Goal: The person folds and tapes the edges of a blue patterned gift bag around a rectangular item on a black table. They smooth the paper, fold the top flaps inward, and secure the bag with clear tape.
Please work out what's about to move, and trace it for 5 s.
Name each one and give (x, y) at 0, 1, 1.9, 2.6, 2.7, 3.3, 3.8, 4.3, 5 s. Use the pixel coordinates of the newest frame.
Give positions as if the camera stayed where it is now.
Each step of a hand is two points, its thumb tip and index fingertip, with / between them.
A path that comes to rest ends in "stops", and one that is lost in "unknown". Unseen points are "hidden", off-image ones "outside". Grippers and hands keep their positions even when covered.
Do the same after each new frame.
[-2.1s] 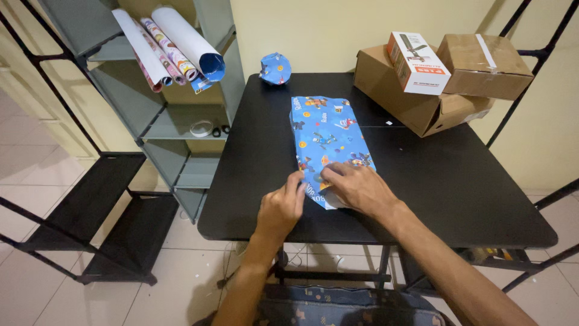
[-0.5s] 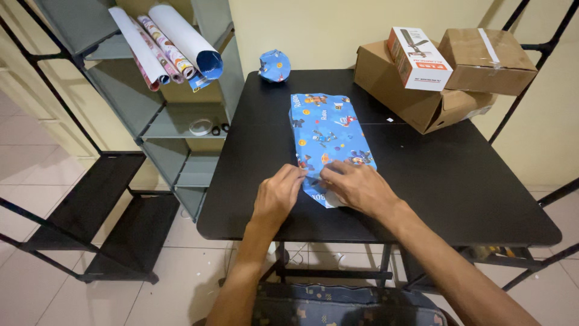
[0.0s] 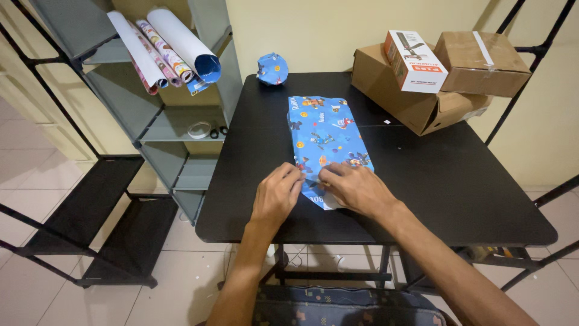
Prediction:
left hand: (303, 179)/(302, 175) (306, 181)/(305, 176) (306, 181)/(304, 175) (308, 182)/(307, 172) (307, 183)/(309, 173) (312, 186)/(313, 179) (305, 185)/(312, 176) (306, 187)/(313, 177) (310, 184)/(313, 177)

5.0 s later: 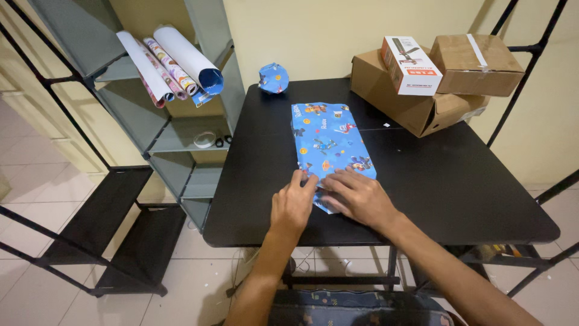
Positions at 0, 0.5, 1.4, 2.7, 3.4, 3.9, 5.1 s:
right hand: (326, 200)/(327, 182) (334, 195)/(325, 183) (343, 202)/(343, 187) (310, 245)/(318, 200) (340, 222)/(343, 206) (328, 200)/(330, 192) (327, 187)/(326, 166)

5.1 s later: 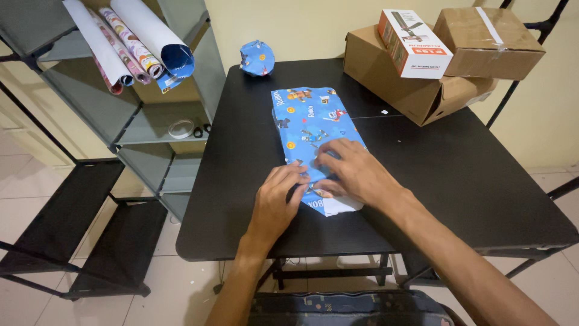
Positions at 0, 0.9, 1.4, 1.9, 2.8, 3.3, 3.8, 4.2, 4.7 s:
left hand: (304, 185)/(305, 180) (308, 184)/(306, 174) (314, 187)/(307, 175) (315, 187)/(307, 177) (311, 185)/(308, 178) (306, 184)/(305, 179) (305, 185)/(314, 176) (312, 186)/(319, 178) (344, 184)/(348, 162)
right hand: (319, 189)/(317, 165) (318, 196)/(318, 166) (316, 197)/(318, 166) (319, 196)/(320, 167) (323, 189)/(322, 173) (343, 182)/(342, 172) (350, 184)/(347, 171) (356, 180)/(356, 169) (356, 178)/(355, 167)

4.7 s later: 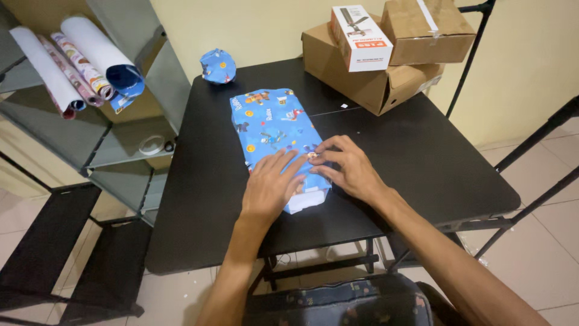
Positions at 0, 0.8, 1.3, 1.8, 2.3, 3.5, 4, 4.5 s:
left hand: (304, 178)/(304, 157) (315, 190)/(300, 159) (300, 193)/(303, 158) (310, 180)/(299, 154) (300, 185)/(298, 155) (304, 186)/(299, 162) (299, 183)/(297, 161) (304, 183)/(296, 161)
right hand: (316, 172)/(314, 161) (327, 169)/(330, 178) (341, 164)/(335, 175) (328, 173)/(332, 149) (323, 174)/(327, 150) (324, 174)/(319, 145) (325, 174)/(321, 159) (320, 172)/(319, 158)

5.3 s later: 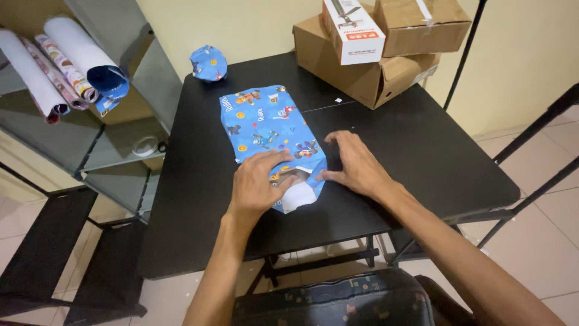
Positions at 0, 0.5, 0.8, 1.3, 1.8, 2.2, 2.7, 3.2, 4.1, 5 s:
left hand: (292, 179)/(289, 158) (296, 192)/(288, 160) (301, 208)/(287, 161) (314, 182)/(292, 161) (296, 176)/(293, 161) (299, 176)/(293, 162) stops
right hand: (319, 179)/(329, 139) (311, 183)/(325, 135) (304, 185)/(319, 136) (309, 182)/(323, 142) (324, 176)/(328, 160) (311, 182)/(326, 163) (307, 184)/(330, 163) (311, 182)/(331, 170) (320, 169)/(316, 153) (314, 170)/(306, 159)

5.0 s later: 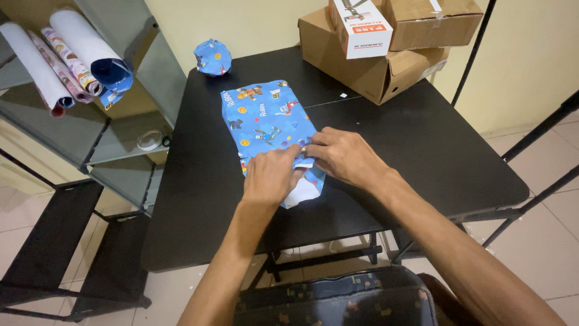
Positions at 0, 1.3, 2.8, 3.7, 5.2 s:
right hand: (317, 165)/(309, 154) (318, 164)/(311, 151) (322, 158)/(313, 149) (327, 154)/(321, 147) (318, 156)/(317, 149)

